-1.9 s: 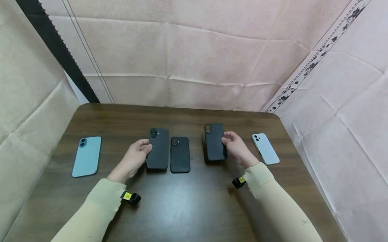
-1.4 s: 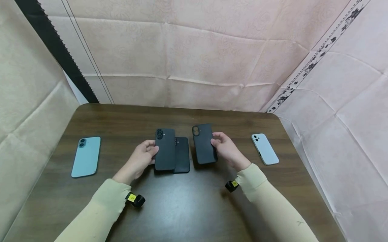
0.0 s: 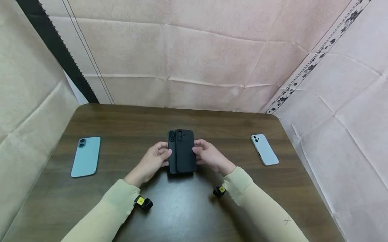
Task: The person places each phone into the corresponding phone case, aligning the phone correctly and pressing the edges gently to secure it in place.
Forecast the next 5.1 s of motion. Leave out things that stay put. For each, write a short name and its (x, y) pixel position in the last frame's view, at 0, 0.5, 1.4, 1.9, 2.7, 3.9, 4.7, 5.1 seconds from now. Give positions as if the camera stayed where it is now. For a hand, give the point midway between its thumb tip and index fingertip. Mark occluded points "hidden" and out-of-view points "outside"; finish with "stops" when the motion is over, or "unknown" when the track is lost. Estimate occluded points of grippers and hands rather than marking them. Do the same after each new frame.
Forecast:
black phone: (173, 153) (172, 153) (172, 153) (180, 153) (182, 156) (182, 156) (181, 160) (180, 161)
black phone case: (185, 151) (184, 151) (182, 152) (182, 152) (182, 156) (182, 156) (181, 160) (180, 161)

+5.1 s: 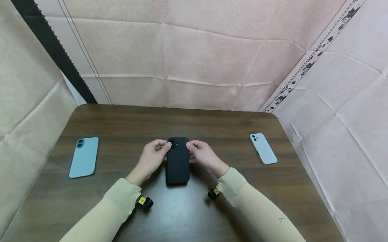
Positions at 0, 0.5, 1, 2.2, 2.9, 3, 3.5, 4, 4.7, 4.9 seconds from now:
black phone: (178, 161) (177, 161) (177, 160) (182, 150) (178, 147) (176, 143) (175, 140) stops
black phone case: (178, 161) (177, 161) (177, 160) (182, 150) (178, 147) (176, 143) (175, 140) stops
left hand: (169, 144) (169, 143) (174, 150) (177, 161) (174, 157) (172, 155) (171, 150) stops
right hand: (184, 147) (184, 147) (184, 145) (191, 139) (184, 148) (182, 151) (181, 154) stops

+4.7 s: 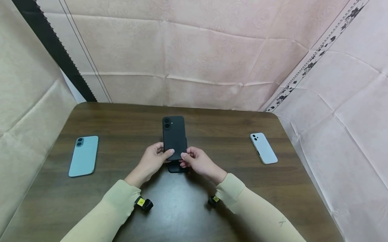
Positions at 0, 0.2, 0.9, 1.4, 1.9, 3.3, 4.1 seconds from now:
black phone: (175, 138) (174, 137) (174, 136) (173, 137) (178, 141) (179, 141) (173, 153)
black phone case: (175, 138) (174, 137) (174, 136) (173, 137) (178, 141) (179, 141) (173, 153)
left hand: (172, 149) (171, 148) (173, 147) (172, 148) (175, 151) (172, 154) (159, 138)
right hand: (181, 156) (180, 156) (181, 156) (180, 157) (184, 147) (185, 147) (179, 156)

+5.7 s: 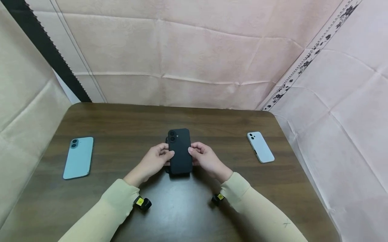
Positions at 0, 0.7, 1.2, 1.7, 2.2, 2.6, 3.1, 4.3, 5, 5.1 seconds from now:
black phone: (180, 151) (193, 151) (198, 153) (202, 152) stops
black phone case: (180, 151) (193, 151) (198, 153) (202, 152) stops
left hand: (172, 151) (184, 149) (190, 151) (195, 152) (196, 153) (197, 153) (198, 154) (199, 159) (198, 156) (196, 153)
right hand: (186, 149) (199, 149) (204, 151) (209, 148) (209, 150) (209, 151) (208, 151) (208, 153) (209, 151) (210, 149)

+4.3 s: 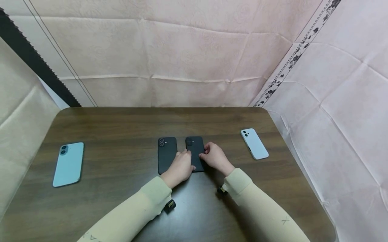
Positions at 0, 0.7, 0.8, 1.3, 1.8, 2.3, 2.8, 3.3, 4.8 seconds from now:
black phone: (196, 153) (194, 155) (184, 161) stops
black phone case: (196, 153) (194, 155) (184, 161) stops
light blue phone case: (255, 144) (255, 144) (255, 144) (255, 144) (255, 144) (255, 144) (255, 144) (248, 144) (247, 140)
left hand: (192, 159) (191, 156) (188, 153) (151, 145) (106, 144) (79, 153) (67, 162) (65, 165) (67, 158)
right hand: (201, 152) (202, 151) (203, 148) (220, 139) (241, 138) (252, 140) stops

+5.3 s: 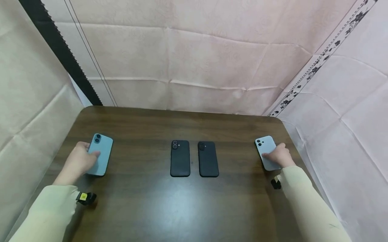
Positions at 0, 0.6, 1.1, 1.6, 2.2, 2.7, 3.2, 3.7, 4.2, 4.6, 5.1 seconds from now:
teal phone: (101, 155) (118, 148) (130, 150) (137, 151) (158, 152) (169, 153) (174, 152) (173, 153) (173, 154) (172, 155) (180, 156)
light blue phone case: (268, 151) (257, 148) (240, 143) (228, 143) (210, 143) (197, 145) (193, 149) (187, 151) (183, 153) (183, 153) (181, 157)
left hand: (91, 149) (114, 143) (128, 144) (136, 143) (153, 144) (164, 145) (169, 145) (171, 146) (173, 146) (174, 145) (174, 148)
right hand: (272, 152) (264, 149) (247, 142) (235, 140) (216, 139) (202, 140) (199, 144) (194, 148) (190, 148) stops

